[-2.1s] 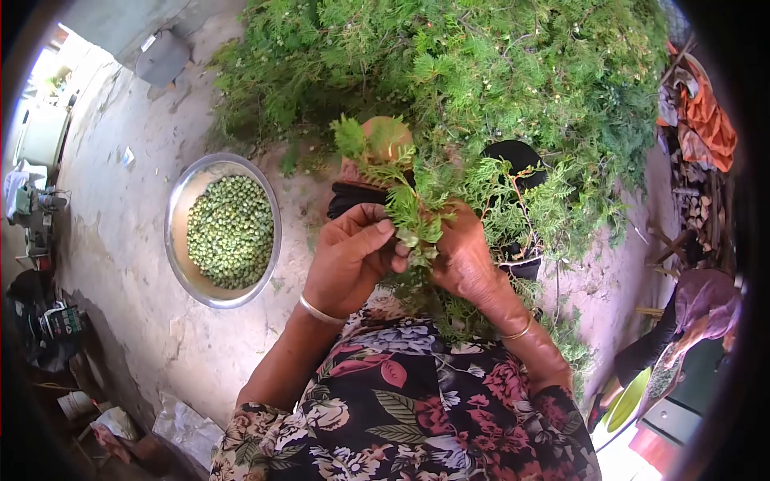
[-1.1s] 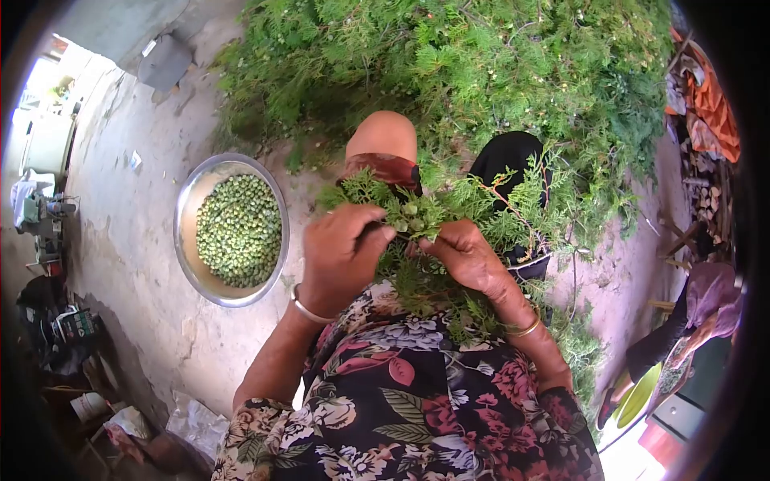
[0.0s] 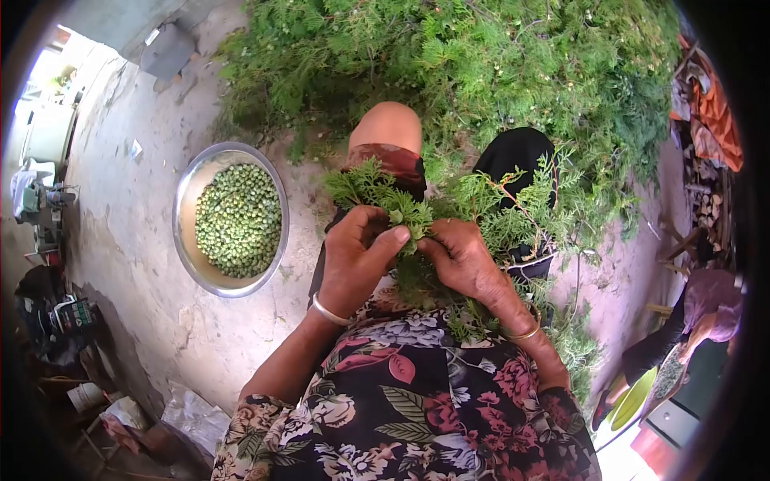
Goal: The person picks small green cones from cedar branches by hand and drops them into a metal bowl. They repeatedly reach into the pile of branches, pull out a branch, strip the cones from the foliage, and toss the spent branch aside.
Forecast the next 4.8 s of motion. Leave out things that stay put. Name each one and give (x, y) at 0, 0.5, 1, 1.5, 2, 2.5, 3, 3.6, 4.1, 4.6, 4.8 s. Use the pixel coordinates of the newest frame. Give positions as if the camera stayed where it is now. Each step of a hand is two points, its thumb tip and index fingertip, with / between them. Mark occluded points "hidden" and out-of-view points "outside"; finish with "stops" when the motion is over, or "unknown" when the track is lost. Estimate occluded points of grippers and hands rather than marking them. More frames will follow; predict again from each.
handful of small green cones: (344, 201) (351, 222) (359, 244) hidden hidden hidden hidden hidden (348, 240) hidden hidden
left hand: (402, 231)/(393, 222) (388, 218)/(385, 219) (347, 226)/(367, 220) (401, 227)/(392, 226) (346, 180)/(348, 185) (405, 241)/(400, 244) (397, 227)/(395, 233) (393, 242)/(385, 237) (330, 230)/(351, 219) (240, 216)/(217, 195) (299, 224)/(291, 202)
right hand: (419, 245)/(433, 245) (418, 247)/(434, 248) (421, 235)/(437, 238) (417, 237)/(434, 238) (421, 238)/(437, 241) (419, 231)/(436, 234) (419, 236)/(431, 235) (416, 235)/(431, 234) (429, 239)/(439, 234) (474, 284)/(459, 270) (462, 275)/(452, 265)

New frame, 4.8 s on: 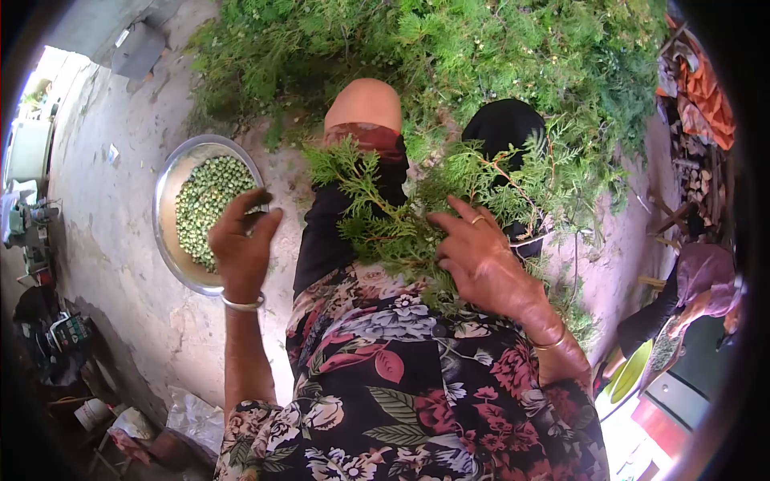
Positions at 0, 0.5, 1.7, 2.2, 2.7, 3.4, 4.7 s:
leafy cedar branch: (440, 209) (442, 207) (456, 203) (453, 149) (456, 153) (441, 172) (457, 168)
left hand: (275, 215)/(265, 192) (398, 244)/(388, 213) (391, 199)/(390, 197) (401, 230)/(399, 229) (460, 256)/(451, 262) (289, 153)/(316, 158) (394, 238)/(389, 236)
right hand: (454, 258)/(442, 248) (443, 240)/(439, 215) (438, 237)/(439, 223) (476, 132)/(469, 136) (464, 137)/(457, 139) (473, 188)/(471, 184) (424, 233)/(407, 206)

